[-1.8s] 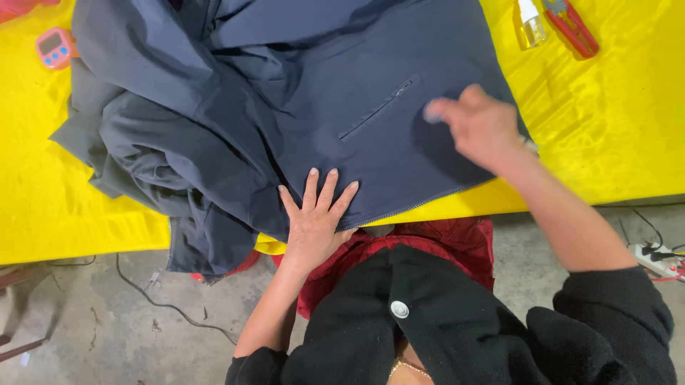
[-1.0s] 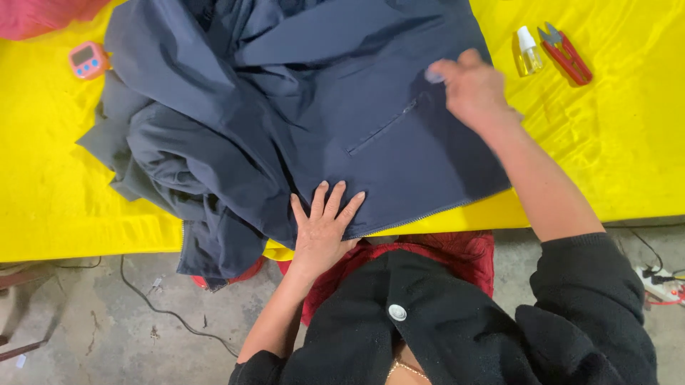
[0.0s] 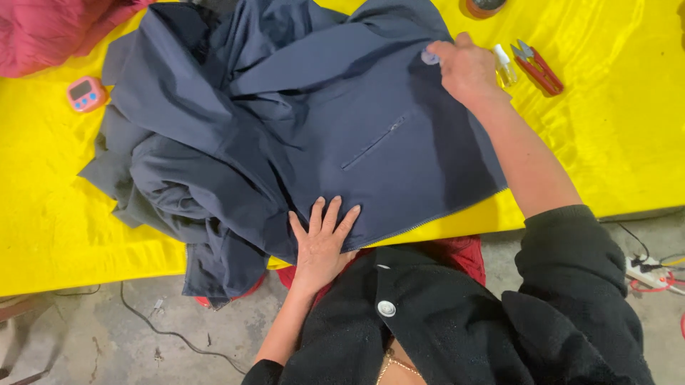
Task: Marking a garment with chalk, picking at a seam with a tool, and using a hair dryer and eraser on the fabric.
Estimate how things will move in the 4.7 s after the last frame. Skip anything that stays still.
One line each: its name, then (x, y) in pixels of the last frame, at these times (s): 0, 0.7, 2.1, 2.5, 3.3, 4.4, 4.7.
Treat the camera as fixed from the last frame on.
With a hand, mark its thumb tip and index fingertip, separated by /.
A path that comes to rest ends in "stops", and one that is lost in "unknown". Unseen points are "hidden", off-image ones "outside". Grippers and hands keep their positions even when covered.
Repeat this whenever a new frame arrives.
navy blue zippered jacket: (300, 130) (300, 130) (300, 130) (300, 130) (309, 125) (316, 119) (308, 126)
blue-headed dabber with wooden handle: (432, 56) (463, 148) outside outside stops
left hand: (358, 249)/(357, 207) (353, 252)/(359, 209) (349, 255)/(358, 213) (327, 252)/(333, 223) (379, 233)/(388, 224) (373, 236)/(381, 225) (382, 254)/(383, 224)
right hand: (448, 62)/(432, 47) (472, 152)/(459, 142) (493, 8)/outside (434, 54)/(449, 26) (405, 48)/outside unknown

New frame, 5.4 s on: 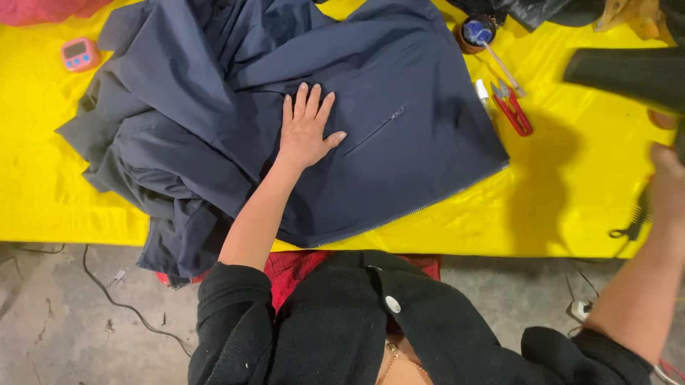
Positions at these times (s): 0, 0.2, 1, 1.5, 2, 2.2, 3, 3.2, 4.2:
black and gold hair dryer: (613, 87) (602, 88) (549, 97) (593, 142) (602, 134) (620, 73) (611, 121) (587, 125) (517, 63)
left hand: (345, 134)/(331, 94) (360, 138)/(342, 96) (382, 123)/(365, 82) (436, 219)/(450, 188) (424, 212)/(434, 173) (413, 185)/(422, 146) (382, 144)/(373, 100) (365, 161)/(360, 116) (358, 181)/(347, 131)

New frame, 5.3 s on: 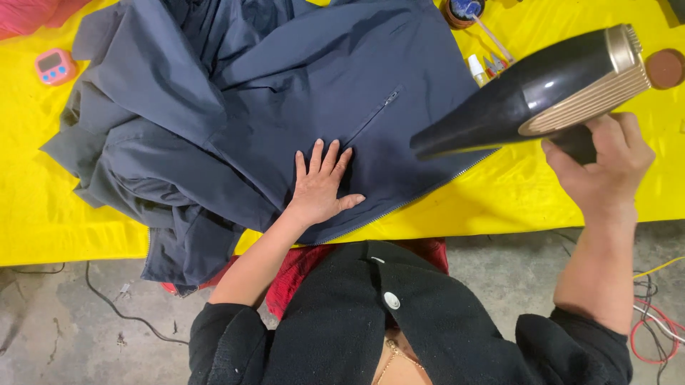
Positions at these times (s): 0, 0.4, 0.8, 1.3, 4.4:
black and gold hair dryer: (551, 94) (544, 63) (556, 13) (609, 62) hidden
left hand: (364, 196)/(349, 149) (363, 197)/(348, 152) (362, 198)/(349, 153) (367, 201)/(358, 157) (233, 208)/(233, 202)
right hand: (554, 139)/(585, 123) (546, 105)/(576, 94) (544, 60)/(586, 50) (608, 114)/(655, 83) (440, 48)/(444, 15)

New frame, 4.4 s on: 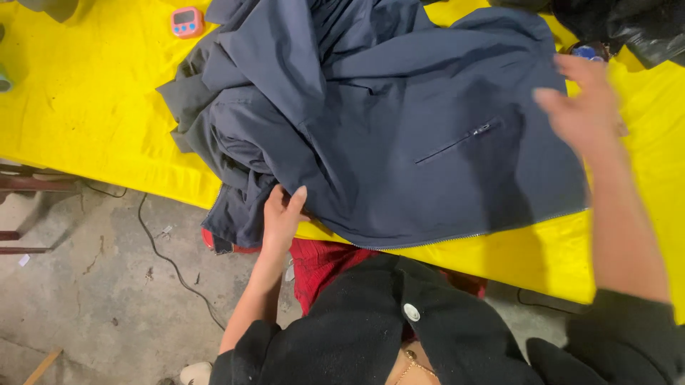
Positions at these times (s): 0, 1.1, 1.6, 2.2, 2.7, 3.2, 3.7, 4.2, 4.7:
navy blue zippered jacket: (375, 120) (376, 114) (379, 116) (383, 129) (389, 129) stops
left hand: (303, 191)/(301, 185) (303, 213)/(300, 200) (325, 195)/(300, 177) (321, 264)/(331, 238) (387, 156)/(383, 116) (401, 180)/(409, 129) (411, 173)/(409, 106) (435, 221)/(449, 161) (448, 230)/(458, 168)
right hand: (547, 95)/(563, 64) (406, 174)/(413, 157) (408, 210)/(409, 207) (441, 228)/(452, 228) (450, 220)/(449, 219) (508, 133)/(531, 121) (513, 135)/(520, 106) (515, 121)/(521, 110) (526, 124)/(531, 105)

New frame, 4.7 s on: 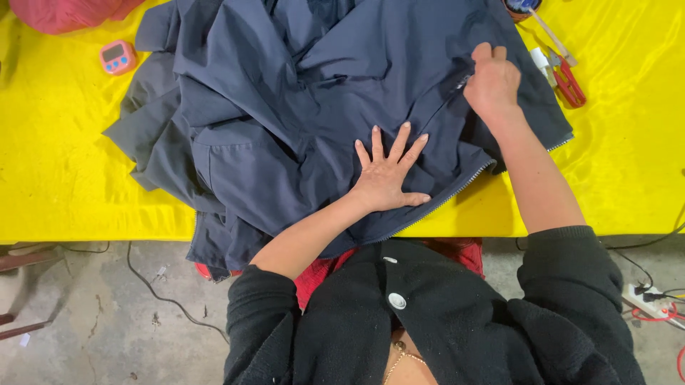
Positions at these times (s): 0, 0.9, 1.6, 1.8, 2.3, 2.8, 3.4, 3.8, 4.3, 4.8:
blue-headed dabber with wooden handle: (526, 4) (526, 4) (526, 4) (526, 4) (474, 24) (456, 61) (415, 102) (441, 62) (427, 65) (351, 133)
left hand: (428, 199)/(422, 135) (386, 153)/(369, 87) (381, 180)/(372, 126) (380, 180)/(371, 126) (364, 142)/(350, 110) (352, 165)/(321, 108) (355, 176)/(323, 111) (356, 177)/(322, 111) (355, 177)/(322, 111) (345, 132)/(342, 110)
right hand: (479, 75)/(479, 55) (404, 84)/(415, 49) (501, 43)/(505, 23) (532, 24)/outside (501, 47)/(478, 23) (452, 80)/(443, 68) (445, 110)/(420, 98) (453, 73)/(435, 59) (438, 68)/(443, 66) (366, 138)/(365, 130)

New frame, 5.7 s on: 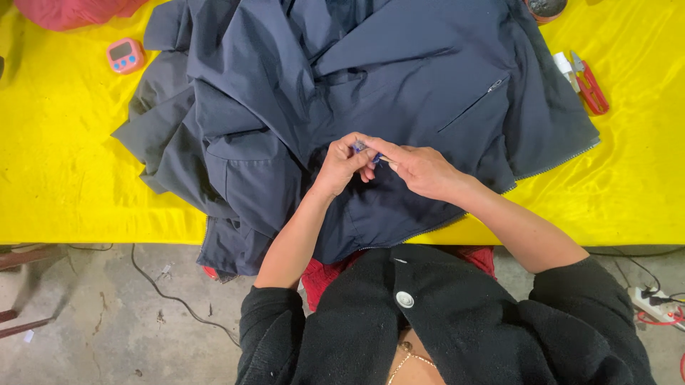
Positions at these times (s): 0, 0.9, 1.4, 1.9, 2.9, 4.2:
blue-headed dabber with wooden handle: (365, 151) (459, 47) (429, 50) (399, 77) (432, 75) (416, 60)
left hand: (374, 151)/(375, 146) (374, 158)/(339, 108) (372, 162)/(336, 108) (372, 161)/(334, 106) (372, 165)/(335, 107) (375, 171)/(350, 113)
right hand: (393, 165)/(370, 140) (470, 76)/(447, 51) (439, 71)/(424, 54) (411, 96)/(401, 81) (447, 92)/(436, 74) (440, 82)/(416, 61)

